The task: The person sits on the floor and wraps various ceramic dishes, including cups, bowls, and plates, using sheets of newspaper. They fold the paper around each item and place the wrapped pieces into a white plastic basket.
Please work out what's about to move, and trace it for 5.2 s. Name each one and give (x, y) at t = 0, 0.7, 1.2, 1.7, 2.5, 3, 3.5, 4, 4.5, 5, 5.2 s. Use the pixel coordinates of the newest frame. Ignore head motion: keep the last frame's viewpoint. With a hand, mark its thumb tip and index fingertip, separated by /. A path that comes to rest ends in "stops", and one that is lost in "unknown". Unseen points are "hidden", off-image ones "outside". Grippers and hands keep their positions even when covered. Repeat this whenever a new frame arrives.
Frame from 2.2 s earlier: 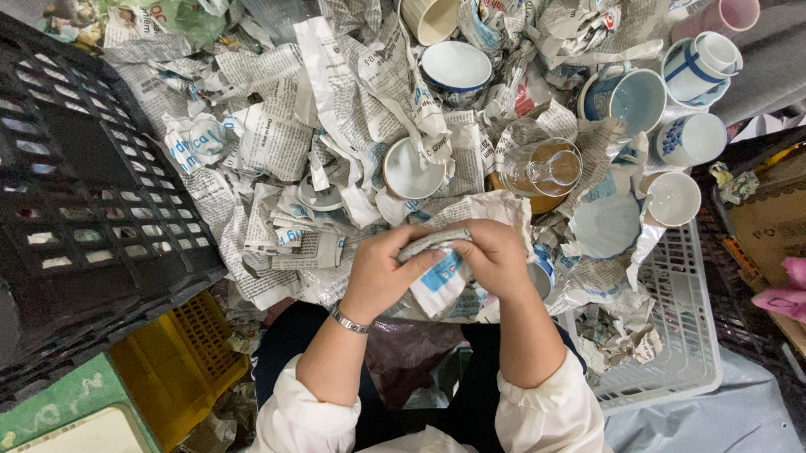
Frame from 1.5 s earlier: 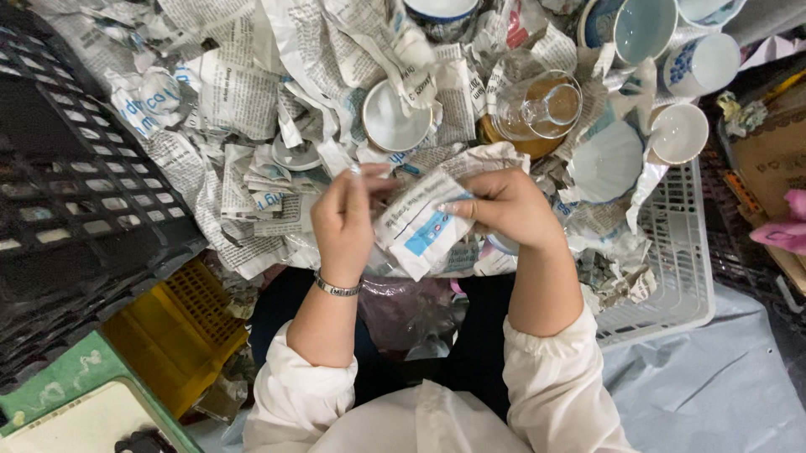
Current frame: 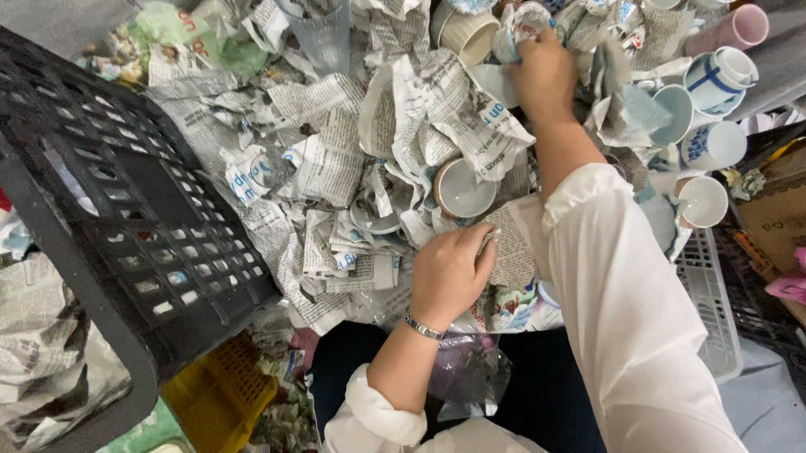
small white ceramic cup: (525, 33) (459, 208) (481, 225) (492, 232) (476, 225) (488, 230) (483, 231) (487, 234) (492, 235) (459, 250) (469, 260)
newspaper sheet with blue headline: (525, 30) (458, 200) (480, 218) (494, 228) (476, 217) (490, 227) (486, 224) (492, 225) (504, 227) (479, 227) (505, 245)
newspaper sheet with light blue panel: hidden (424, 219) (456, 239) (469, 242) (453, 236) (469, 237) (458, 233) (461, 233) (465, 238) (452, 259) (461, 269)
left hand: (492, 242)/(488, 229) (437, 228)/(437, 200) (444, 237)/(446, 210) (505, 262)/(458, 200) (449, 237)/(441, 202) (504, 247)/(464, 200) (475, 234)/(452, 199) (468, 239)/(447, 202) (430, 223)/(452, 211) (426, 243)/(442, 235) (450, 261)/(448, 235)
right hand: (503, 67)/(518, 50) (473, 267)/(474, 228) (491, 251)/(520, 211) (495, 250)/(494, 230) (498, 242)/(501, 220) (496, 242)/(489, 211) (507, 242)/(511, 231) (502, 243)/(516, 223) (537, 264)/(544, 188) (503, 242)/(502, 215) (536, 222)/(531, 201)

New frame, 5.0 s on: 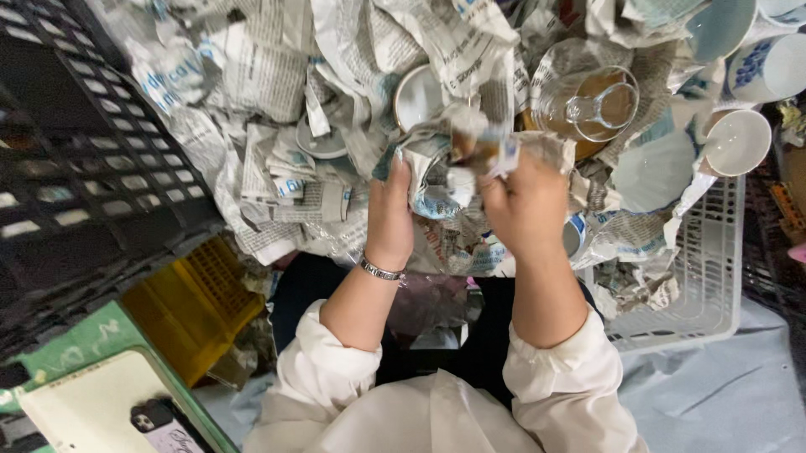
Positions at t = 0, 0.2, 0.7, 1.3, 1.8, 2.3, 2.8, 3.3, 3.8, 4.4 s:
small white ceramic cup: (432, 170) (432, 181) (409, 167) (418, 154) (432, 166) (409, 158) (412, 167) (409, 170) (408, 169) (430, 146)
newspaper sheet with blue headline: (460, 145) (483, 168) (447, 135) (459, 133) (473, 141) (450, 150) (494, 143) (480, 148) (491, 142) (488, 87)
newspaper sheet with light blue panel: (428, 182) (431, 192) (415, 186) (426, 164) (447, 175) (412, 189) (434, 183) (424, 183) (415, 181) (378, 122)
left hand: (398, 159)/(422, 153) (418, 181)/(423, 152) (368, 160)/(401, 141) (398, 177)/(392, 132) (415, 189)/(412, 139) (371, 172)/(402, 147) (407, 192)/(392, 139) (411, 184)/(394, 135) (406, 183)/(400, 136) (379, 166)/(385, 146)
right hand: (489, 169)/(494, 136) (529, 146)/(528, 119) (446, 196)/(469, 163) (470, 188)/(480, 155) (455, 182)/(493, 136) (473, 185)/(482, 169) (472, 205)/(469, 175) (487, 196)/(485, 146) (479, 189)/(483, 151) (485, 149)/(495, 132)

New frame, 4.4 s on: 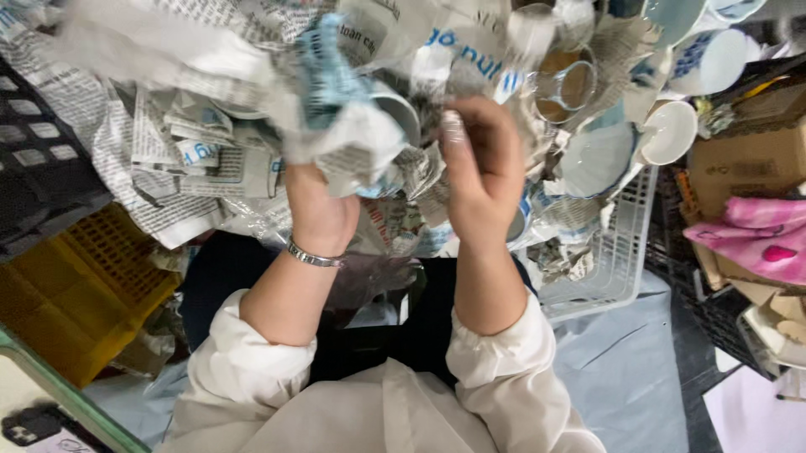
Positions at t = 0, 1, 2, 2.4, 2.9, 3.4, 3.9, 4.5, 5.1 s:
small white ceramic cup: (384, 123) (448, 113) (467, 100) (460, 95) (452, 88) (443, 82) stops
newspaper sheet with blue headline: (447, 57) (387, 50) (332, 55) (370, 69) (408, 129) (446, 370) (473, 393) outside outside
newspaper sheet with light blue panel: (321, 88) (291, 114) (187, 151) (201, 151) (259, 135) (348, 389) (335, 425) (419, 435) (419, 443)
left hand: (323, 140)/(330, 117) (335, 157)/(316, 132) (305, 161)/(310, 145) (299, 150)/(315, 139) (324, 174)/(339, 152) (417, 357)/(424, 317) (378, 426)/(362, 366) (447, 402)/(443, 382) (367, 435)/(380, 401)
right hand: (446, 129)/(456, 110) (492, 121)/(515, 73) (465, 121)/(540, 63) (455, 159)/(498, 93) (482, 238)/(541, 188) (475, 374)/(488, 353) (488, 393)/(501, 370) outside outside/(471, 438)

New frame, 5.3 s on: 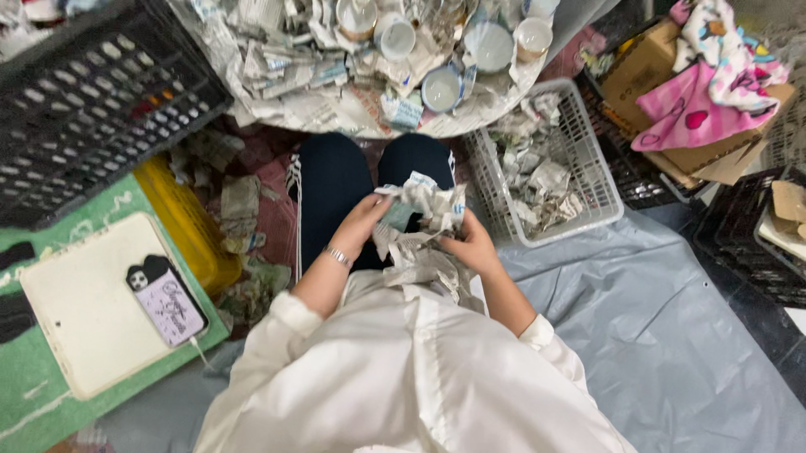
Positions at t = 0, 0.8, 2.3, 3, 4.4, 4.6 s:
newspaper sheet with blue headline: (424, 239) (509, 217) (432, 187) (420, 208) (423, 204) (424, 188)
newspaper sheet with light blue panel: (401, 214) (421, 187) hidden hidden (588, 225) (534, 318)
left hand: (392, 197)/(399, 197) (402, 176)/(396, 170) (401, 191)/(410, 178) (422, 264)/(435, 196) (412, 249)/(432, 194) (435, 228)/(436, 183)
right hand: (437, 238)/(440, 203) (481, 202)/(476, 202) (460, 190)/(455, 193) (483, 187)/(466, 188) (704, 256)/(726, 222) (625, 210)/(618, 198)

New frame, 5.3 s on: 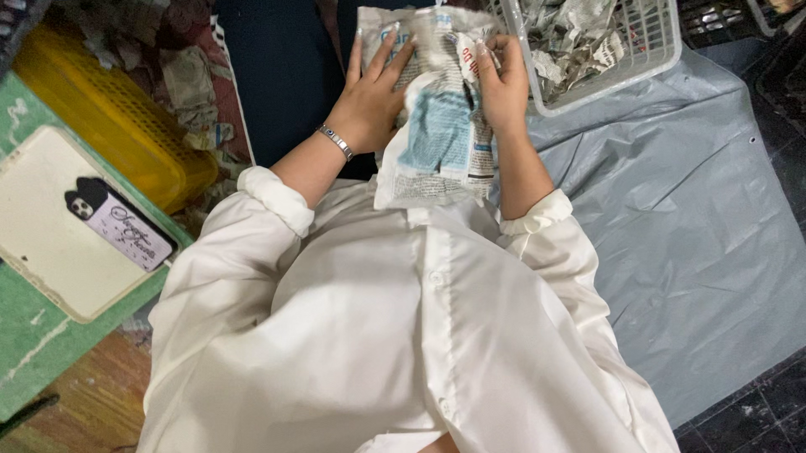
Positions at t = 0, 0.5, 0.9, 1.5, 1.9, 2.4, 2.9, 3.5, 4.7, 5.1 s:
newspaper sheet with blue headline: (397, 57) (394, 64) (391, 90) (372, 90) (381, 76) (372, 84) (385, 50) (402, 52) (381, 92) (410, 154)
newspaper sheet with light blue panel: (438, 126) (429, 125) (435, 139) (428, 147) (415, 150) (419, 153) (429, 132) (422, 122) (408, 136) (414, 158)
left hand: (403, 124)/(405, 95) (403, 206)/(401, 176) (425, 180)/(434, 153) (433, 211)/(440, 134) (447, 185)/(441, 124) (445, 191)/(443, 129) (443, 203)/(448, 142) (444, 199)/(452, 148) (447, 199)/(445, 150) (424, 170)/(421, 139)
right hand: (478, 42)/(485, 39) (469, 47)/(489, 33) (457, 94)/(461, 77) (457, 139)/(500, 84) (446, 145)/(482, 99) (448, 120)/(457, 91) (477, 70)/(472, 63) (477, 82)/(478, 72) (471, 106)/(472, 80) (446, 198)/(433, 168)

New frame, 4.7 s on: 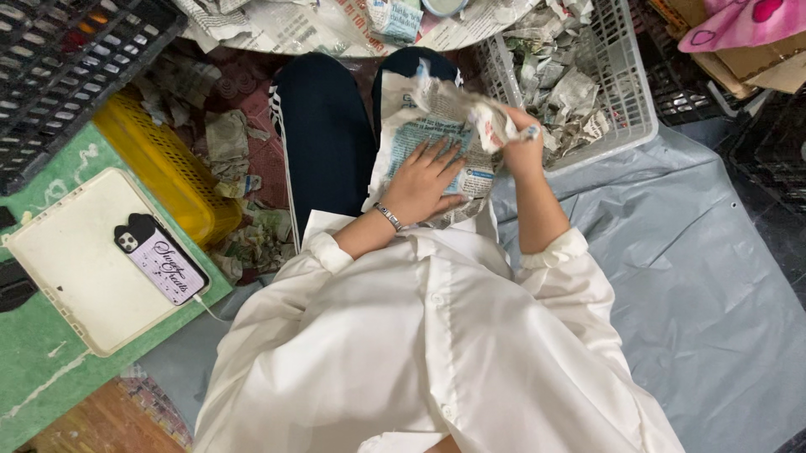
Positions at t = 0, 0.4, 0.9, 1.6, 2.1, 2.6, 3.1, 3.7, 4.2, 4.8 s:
newspaper sheet with blue headline: (409, 107) (433, 159) (427, 168) (426, 159) (435, 163) (454, 146) (444, 163) (451, 149) (448, 145) (445, 144)
newspaper sheet with light blue panel: (431, 145) (436, 163) (427, 168) (426, 159) (435, 163) (454, 146) (444, 163) (451, 149) (448, 145) (445, 144)
left hand: (465, 200)/(463, 157) (442, 180)/(438, 155) (424, 189)/(433, 160) (380, 97)/(378, 75) (462, 174)/(458, 128) (457, 192)/(459, 143) (441, 207)/(448, 150) (414, 206)/(424, 169) (424, 133)/(413, 155) (424, 103)/(408, 89)
right hand: (486, 121)/(486, 99) (468, 187)/(458, 160) (472, 190)/(438, 187) (462, 197)/(442, 197) (533, 146)/(534, 106) (496, 158)/(513, 148) (490, 199)/(465, 176) (481, 178)/(482, 188) (477, 146)/(476, 141) (477, 139)/(477, 136)

